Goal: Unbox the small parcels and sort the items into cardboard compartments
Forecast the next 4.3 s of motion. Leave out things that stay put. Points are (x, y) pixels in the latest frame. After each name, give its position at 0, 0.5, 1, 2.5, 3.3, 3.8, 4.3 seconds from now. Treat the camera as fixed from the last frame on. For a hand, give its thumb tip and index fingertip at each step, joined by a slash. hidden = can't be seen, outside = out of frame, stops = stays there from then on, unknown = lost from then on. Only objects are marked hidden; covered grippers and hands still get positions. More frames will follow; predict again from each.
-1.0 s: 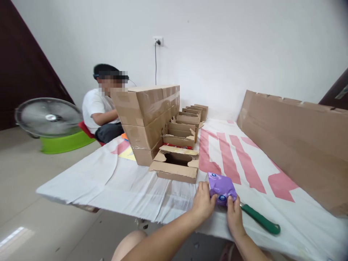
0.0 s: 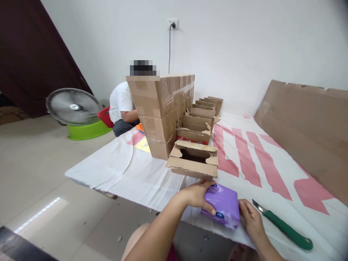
purple soft pack: (222, 204) (191, 186) (186, 182) (182, 188) stops
open empty cardboard box: (194, 159) (194, 159) (194, 159) (186, 161) (193, 159) (198, 156) (198, 154)
left hand: (215, 217)/(216, 182) (182, 194)/(189, 169) (177, 189)/(181, 164) (169, 167)/(169, 159) (174, 168)/(175, 160) (180, 163)/(178, 155) (180, 160)/(177, 152)
right hand: (239, 202)/(236, 207) (234, 203)/(234, 209) (232, 204)/(233, 210) (210, 148)/(208, 151) (206, 145)/(204, 143) (212, 140)/(213, 140) (215, 136)/(215, 133)

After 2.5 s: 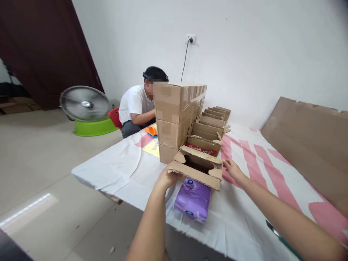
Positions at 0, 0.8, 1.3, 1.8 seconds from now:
open empty cardboard box: (197, 170) (202, 168) (207, 165) (208, 163)
left hand: (179, 175)/(180, 166) (183, 176)/(184, 167) (190, 171)/(188, 162) (190, 168)/(187, 159)
right hand: (222, 159)/(218, 161) (216, 154)/(214, 153) (223, 150)/(223, 151) (228, 147)/(227, 144)

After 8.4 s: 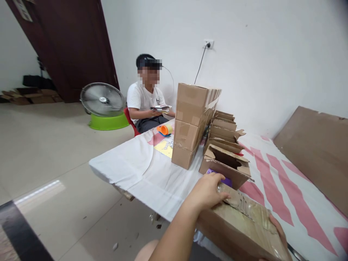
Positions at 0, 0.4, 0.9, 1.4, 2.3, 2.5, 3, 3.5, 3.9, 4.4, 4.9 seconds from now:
small taped cardboard parcel: (242, 225) (238, 219) (232, 208) (230, 196) (259, 218) (259, 218) (264, 220) (264, 222) (258, 220) stops
green-handled knife: hidden hidden outside outside outside outside outside (312, 220) (260, 205) (265, 209) (272, 213)
left hand: (230, 197)/(227, 180) (229, 190)/(224, 176) (220, 184)/(213, 167) (218, 180)/(210, 164) (243, 206)/(237, 181) (236, 198)/(231, 177) (247, 218)/(241, 177) (236, 193)/(236, 181) (238, 203)/(237, 181) (238, 207)/(238, 182) (238, 207)/(239, 187)

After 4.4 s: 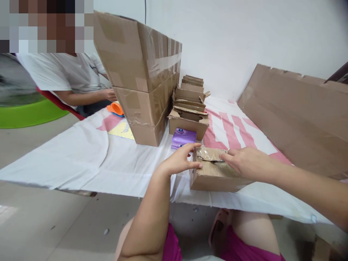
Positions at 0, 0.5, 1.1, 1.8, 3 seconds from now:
small taped cardboard parcel: (219, 170) (218, 170) (218, 170) (221, 169) (225, 166)
green-handled knife: (221, 162) (226, 163) (232, 164) hidden (258, 188)
left hand: (202, 166)/(202, 145) (202, 167)/(203, 149) (202, 166)/(204, 155) (202, 164)/(201, 145) (191, 154)/(194, 144)
right hand: (232, 161)/(226, 160) (236, 163)/(235, 164) (239, 163)/(239, 166) unknown

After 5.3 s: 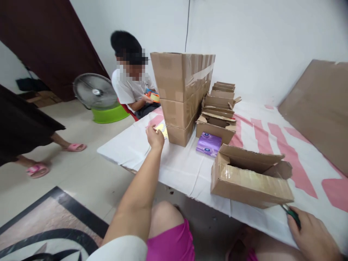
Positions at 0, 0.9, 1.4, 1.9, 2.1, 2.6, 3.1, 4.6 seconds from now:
small taped cardboard parcel: (250, 178) (247, 179) (248, 179) (248, 187) (248, 187) (249, 188) (248, 183) (247, 185)
green-handled knife: (293, 215) (300, 222) (302, 223) (311, 230) (311, 230) (312, 231) (315, 239) (315, 239)
left hand: (158, 132)/(156, 126) (227, 167)/(222, 166) (238, 176)/(235, 171) (239, 189)/(236, 174) (239, 188)/(233, 179) (236, 188)/(233, 171) (225, 165)/(222, 148) (220, 163)/(224, 157)
right hand: (287, 216)/(289, 208) (289, 214)/(290, 207) (290, 214)/(290, 207) (293, 217)/(291, 207) (294, 217)/(291, 207) (294, 218)/(290, 207) (312, 199)/(312, 190) (262, 187)/(259, 182)

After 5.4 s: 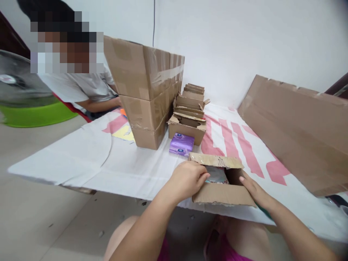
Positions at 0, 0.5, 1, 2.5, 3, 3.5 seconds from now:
small taped cardboard parcel: (222, 181) (220, 176) (219, 175) (216, 179) (216, 177) (203, 164)
pastel refill pouch with white cap: (216, 175) (216, 175) (216, 175) (205, 164) hidden hidden
left hand: (209, 175)/(207, 181) (209, 179)/(203, 168) (186, 167)/(193, 169) (197, 187)/(190, 170) (191, 181)/(189, 175) (191, 171)/(192, 161)
right hand: (239, 176)/(232, 166) (241, 176)/(235, 163) (235, 172)/(231, 164) (215, 178)/(211, 161) unknown

